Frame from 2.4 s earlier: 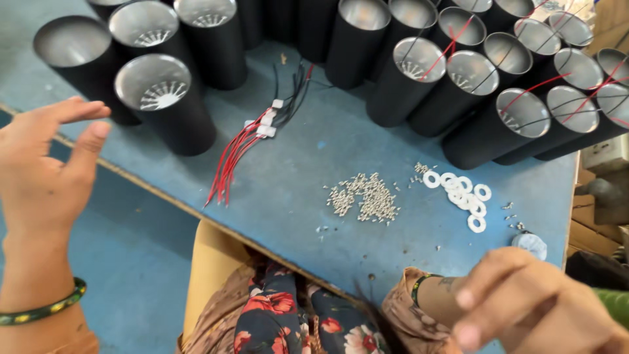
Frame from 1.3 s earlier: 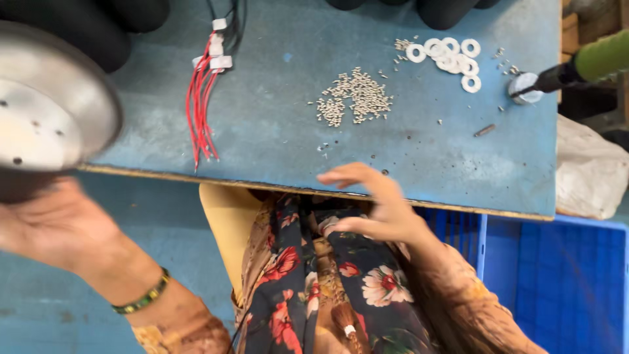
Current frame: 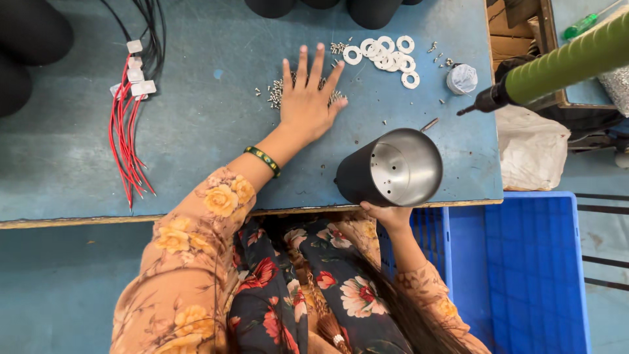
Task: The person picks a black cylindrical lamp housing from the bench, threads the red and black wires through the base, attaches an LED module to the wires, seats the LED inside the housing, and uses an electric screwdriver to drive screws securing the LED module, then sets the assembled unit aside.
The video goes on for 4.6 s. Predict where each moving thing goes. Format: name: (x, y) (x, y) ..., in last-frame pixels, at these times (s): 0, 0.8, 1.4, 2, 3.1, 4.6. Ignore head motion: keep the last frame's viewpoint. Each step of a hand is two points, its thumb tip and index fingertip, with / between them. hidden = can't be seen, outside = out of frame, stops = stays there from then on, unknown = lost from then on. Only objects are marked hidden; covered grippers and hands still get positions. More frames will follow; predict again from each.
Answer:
black cylindrical lamp housing: (389, 170) (393, 168) (395, 163) (323, 131) (317, 120) (317, 120)
pile of small silver screws: (300, 93) (289, 80) (298, 72) (283, 70) stops
white plastic ring: (411, 80) (411, 80) (411, 80) (411, 80) (418, 71) (365, 90)
left hand: (344, 103)/(339, 63) (365, 120)/(350, 75) (292, 93)/(285, 62) (279, 104)/(276, 79) (242, 71)/(195, 28) outside
right hand: (360, 199)/(384, 172) (365, 197)/(392, 166) (364, 194)/(388, 166) (303, 186)/(339, 124) (426, 72)/(429, 71) (365, 82)/(369, 80)

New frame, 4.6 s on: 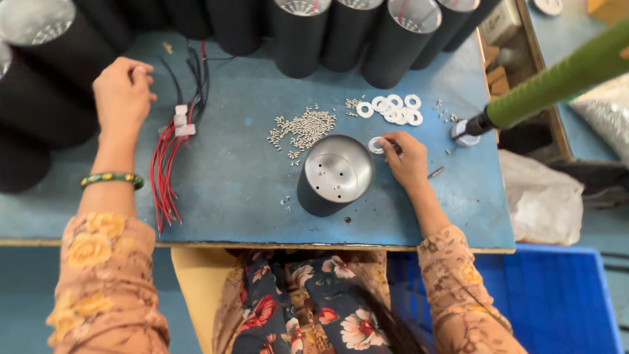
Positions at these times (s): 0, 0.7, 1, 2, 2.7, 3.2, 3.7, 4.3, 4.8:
LED module with red and black wires: hidden (196, 101) (171, 101) (220, 224) (352, 228) (350, 233) (342, 232) stops
left hand: (151, 63)/(156, 67) (206, 97)/(189, 91) (169, 74)/(165, 76) (228, 228)/(226, 217) (345, 231)/(347, 223) (343, 233)/(344, 226) (335, 233)/(337, 227) stops
right hand: (378, 138)/(382, 136) (374, 143)/(380, 134) (373, 141)/(378, 134) (390, 157)/(395, 158) (480, 136)/(484, 135) (469, 135)/(474, 135) (484, 139)/(481, 138) (478, 137)/(475, 141) (487, 135)/(482, 138)

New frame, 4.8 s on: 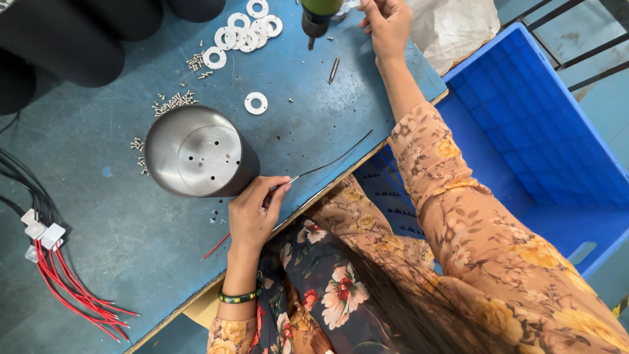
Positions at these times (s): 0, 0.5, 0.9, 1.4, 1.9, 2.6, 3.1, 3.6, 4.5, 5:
LED module with red and black wires: (293, 180) (309, 159) (312, 157) (303, 170) (302, 169) (304, 166) (306, 164) (306, 166) (279, 175) (243, 201)
thin yellow paste applicator stick: (355, 5) outside outside outside outside outside outside outside (291, 134) (265, 177)
left hand: (288, 184)/(284, 178) (301, 165)/(299, 160) (307, 163)/(304, 157) (298, 175)/(294, 169) (296, 173)/(293, 168) (298, 174)/(295, 166) (302, 171)/(297, 166) (302, 173)/(296, 169) (273, 184)/(268, 177) (239, 214)/(232, 210)
right hand: outside outside outside outside outside outside outside outside (310, 133)/(309, 126) (285, 172)/(283, 165)

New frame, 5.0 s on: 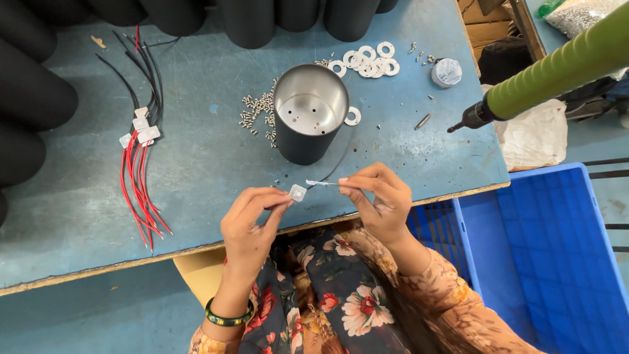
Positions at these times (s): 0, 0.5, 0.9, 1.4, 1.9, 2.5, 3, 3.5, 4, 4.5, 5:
thin yellow paste applicator stick: (324, 183) (313, 179) (322, 182) (314, 196) (311, 192) (314, 191) (323, 193) (329, 191) (321, 193) (321, 201) (328, 196)
left hand: (286, 201)/(285, 195) (279, 199)/(264, 182) (283, 206)/(263, 187) (289, 204)/(267, 183) (291, 202)/(265, 188) (294, 205)/(265, 196) (298, 206)/(269, 200) (297, 205)/(268, 201) (299, 203)/(270, 198) (289, 202)/(258, 202) (295, 208)/(263, 207)
right hand: (342, 188)/(345, 181) (334, 181)/(336, 175) (342, 181)/(343, 179) (332, 194)/(330, 194) (329, 193)/(325, 193) (333, 192)/(325, 192) (341, 191)/(335, 194) (341, 190)/(343, 191) (339, 192)/(336, 195) (341, 203)/(335, 206) (345, 196)/(345, 200)

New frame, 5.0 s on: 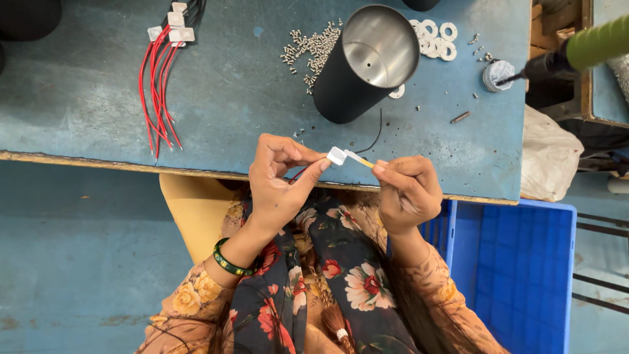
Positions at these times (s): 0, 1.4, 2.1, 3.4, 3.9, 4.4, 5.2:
LED module with red and black wires: (336, 155) (316, 164) (302, 178) (280, 172) (277, 184) (275, 181) (308, 178)
thin yellow paste applicator stick: (361, 160) (452, 147) (502, 84) hidden hidden hidden hidden
left hand: (323, 162)/(293, 152) (299, 168)/(276, 154) (286, 182)/(273, 176) (265, 175)/(255, 168) (262, 185)/(252, 179) (258, 186)/(246, 176) (283, 175)/(280, 174)
right hand: (376, 165)/(379, 169) (460, 158)/(465, 155) (504, 82)/(505, 80) (428, 164)/(430, 171) unknown

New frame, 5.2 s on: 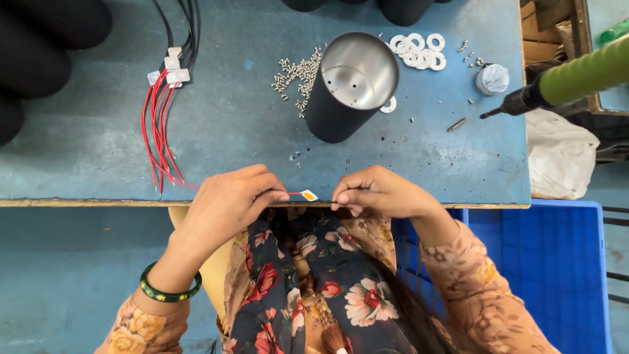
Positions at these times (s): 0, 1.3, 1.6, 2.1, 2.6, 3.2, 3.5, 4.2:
black cylindrical lamp housing: (352, 86) (352, 86) (352, 86) (352, 86) (355, 82) (355, 153) stops
LED module with red and black wires: (309, 196) (345, 181) (349, 180) (405, 91) outside (448, 128) (393, 126) (394, 193)
left hand: (284, 195)/(281, 194) (271, 210)/(279, 201) (269, 183)/(283, 181) (285, 53)/(298, 47) (337, 36)/(345, 29) (350, 138)/(358, 133) (322, 147)/(324, 135) (314, 160)/(323, 152)
right hand: (340, 197)/(335, 209) (382, 169)/(363, 168) (354, 186)/(346, 186) (418, 109)/(420, 117) (409, 34)/(401, 23) (422, 145)/(415, 137) (381, 139)/(394, 135) (371, 145)/(375, 139)

